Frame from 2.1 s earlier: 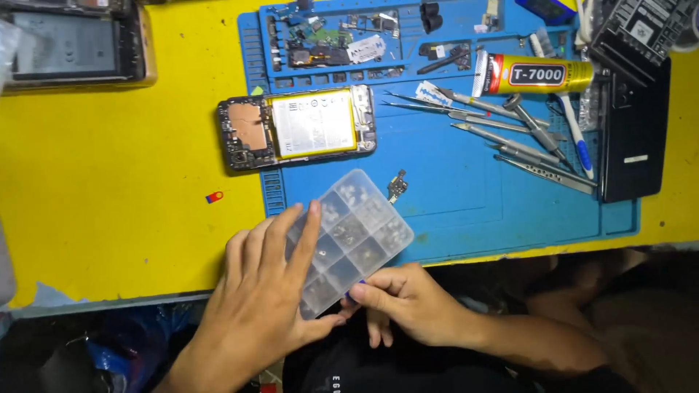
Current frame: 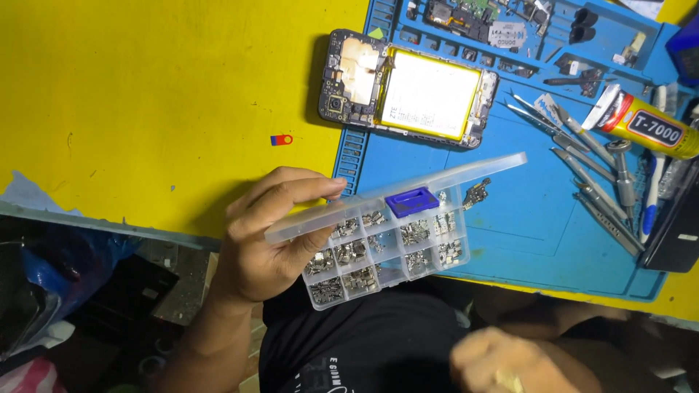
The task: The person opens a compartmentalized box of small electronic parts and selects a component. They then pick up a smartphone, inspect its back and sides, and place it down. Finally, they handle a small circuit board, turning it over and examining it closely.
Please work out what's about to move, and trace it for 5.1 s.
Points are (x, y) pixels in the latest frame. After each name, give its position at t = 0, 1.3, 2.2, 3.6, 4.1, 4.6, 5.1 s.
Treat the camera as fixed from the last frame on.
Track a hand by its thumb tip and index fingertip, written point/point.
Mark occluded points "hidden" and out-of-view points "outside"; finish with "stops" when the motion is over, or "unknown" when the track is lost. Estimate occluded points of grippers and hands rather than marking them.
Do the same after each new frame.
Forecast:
clear plastic compartment parts box: (384, 242) (387, 229) (389, 228) (367, 238) (368, 237) (383, 231) (379, 226)
left hand: (340, 219)/(338, 187) (308, 215)/(327, 182) (300, 202)/(286, 135) (306, 202)/(301, 150) stops
right hand: outside/(530, 391) (479, 237)/(484, 256) (408, 310)/(429, 258) (395, 312)/(419, 246) (394, 308)/(415, 242) outside/(375, 390) (454, 250)/(448, 244)

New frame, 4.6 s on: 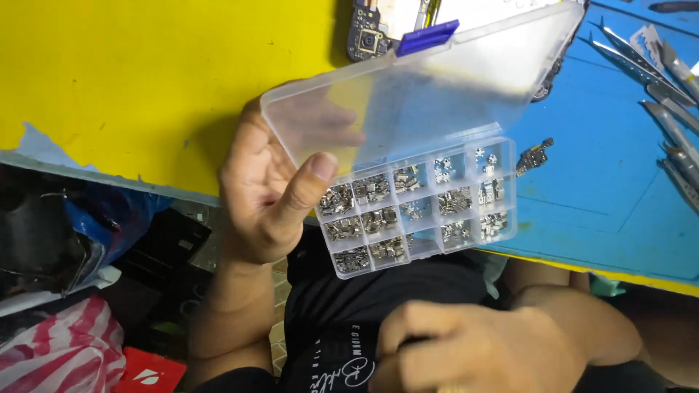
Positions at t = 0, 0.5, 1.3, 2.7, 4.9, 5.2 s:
clear plastic compartment parts box: (415, 203) (408, 194) (418, 187) (423, 202) hidden hidden
left hand: (326, 164)/(318, 110) (322, 165)/(320, 108) (306, 165)/(302, 134) (288, 183)/(293, 149) unknown
right hand: outside/(397, 381) (498, 226)/(491, 220) (521, 218)/(518, 202) (548, 224)/(544, 208) outside outside

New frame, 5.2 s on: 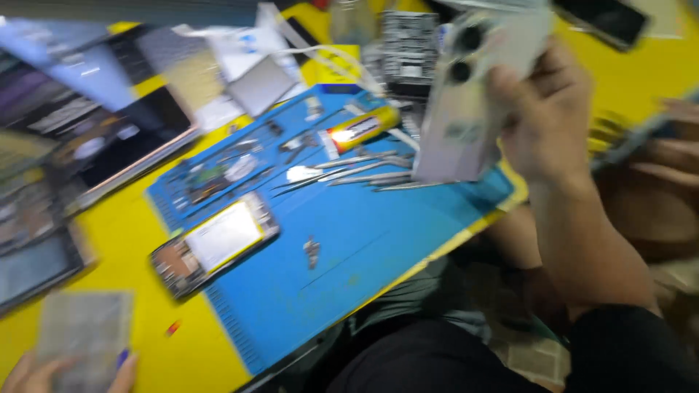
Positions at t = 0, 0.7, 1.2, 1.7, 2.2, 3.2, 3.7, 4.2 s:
iridescent lilac smartphone: (475, 93) (255, 200) (235, 211) (228, 197) (229, 197) (239, 198) (219, 234) (214, 236)
right hand: (498, 75)/(511, 54) (259, 167)/(257, 167) (256, 223)/(235, 185) (270, 198)/(253, 185) (267, 196)/(245, 184) (277, 176)/(252, 172) (282, 164)/(261, 172) (285, 164)/(266, 176)

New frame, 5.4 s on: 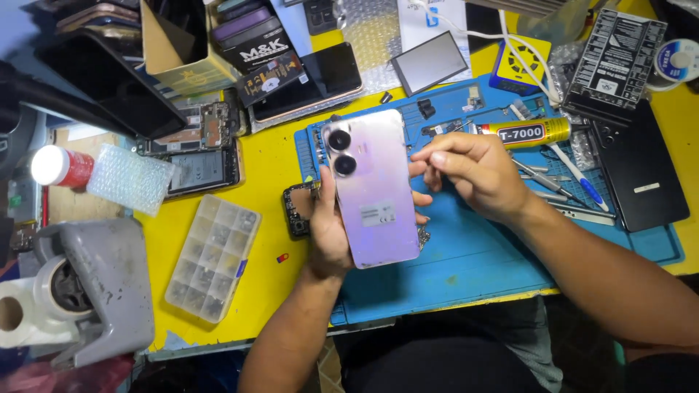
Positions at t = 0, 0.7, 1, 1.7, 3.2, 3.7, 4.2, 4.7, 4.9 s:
iridescent lilac smartphone: (372, 189) (396, 197) (396, 198) (399, 197) (387, 187) (359, 189) (375, 163) stops
left hand: (324, 177)/(398, 162) (358, 185)/(416, 169) (363, 187)/(417, 170) (360, 184)/(419, 173) (353, 170)/(401, 152) (337, 187)/(367, 148) (356, 166)/(346, 129) (346, 169)/(361, 144) (334, 159)/(362, 133)
right hand: (438, 157)/(419, 160) (437, 168)/(428, 177) (438, 165)/(432, 178) (436, 157)/(434, 176) (398, 206)/(402, 182) (399, 206)/(401, 146) (402, 184)/(394, 155) (405, 185)/(399, 155) (410, 175)/(395, 156)

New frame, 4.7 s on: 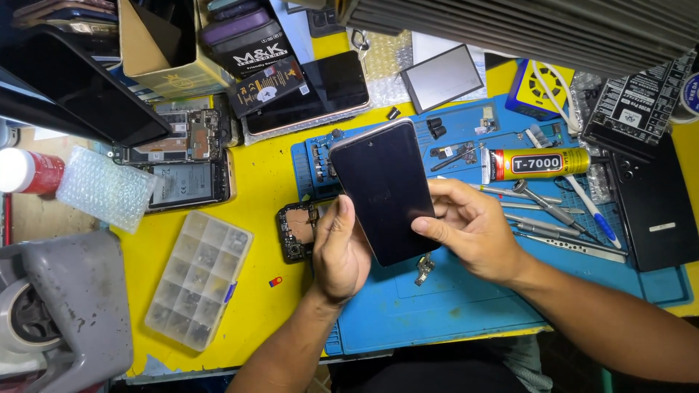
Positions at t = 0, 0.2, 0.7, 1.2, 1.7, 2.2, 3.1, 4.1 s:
iridescent lilac smartphone: (386, 193) (382, 190) (385, 208) (385, 212) (382, 211) (384, 214) (384, 208) (392, 218)
left hand: (351, 199)/(368, 171) (338, 189)/(370, 162) (374, 195)/(372, 160) (374, 205)/(330, 144) (376, 207)/(331, 145) (381, 213)/(335, 152) (355, 200)/(375, 180) (354, 184)/(361, 163)
right hand: (415, 219)/(409, 185) (421, 208)/(404, 185) (426, 220)/(407, 214) (428, 221)/(409, 219) (425, 220)/(407, 217) (428, 222)/(409, 220) (408, 235)/(398, 224) (426, 244)/(398, 220)

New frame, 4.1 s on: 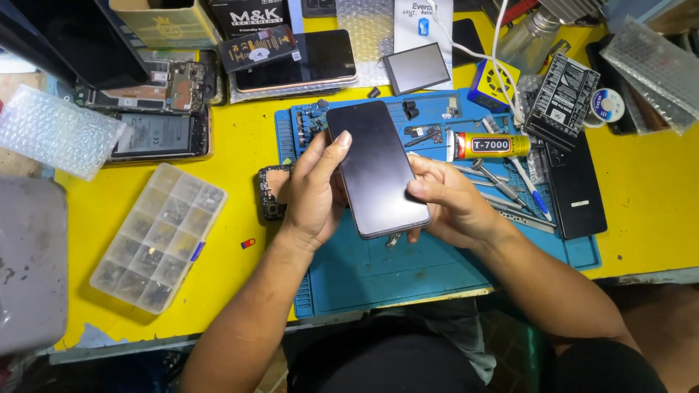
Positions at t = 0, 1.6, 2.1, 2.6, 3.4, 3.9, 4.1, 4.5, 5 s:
small black circuit board: (393, 239) (393, 239) (393, 239) (393, 239) (401, 232) (414, 191) stops
left hand: (345, 134)/(350, 121) (290, 180)/(287, 162) (341, 214)/(340, 155) (335, 215)/(346, 151) (375, 176)/(378, 135) (411, 192)/(409, 177) (413, 191)/(409, 178) (411, 194)/(404, 178) (410, 192)/(405, 174)
right hand: (409, 186)/(382, 170) (660, 268)/(668, 295) unknown

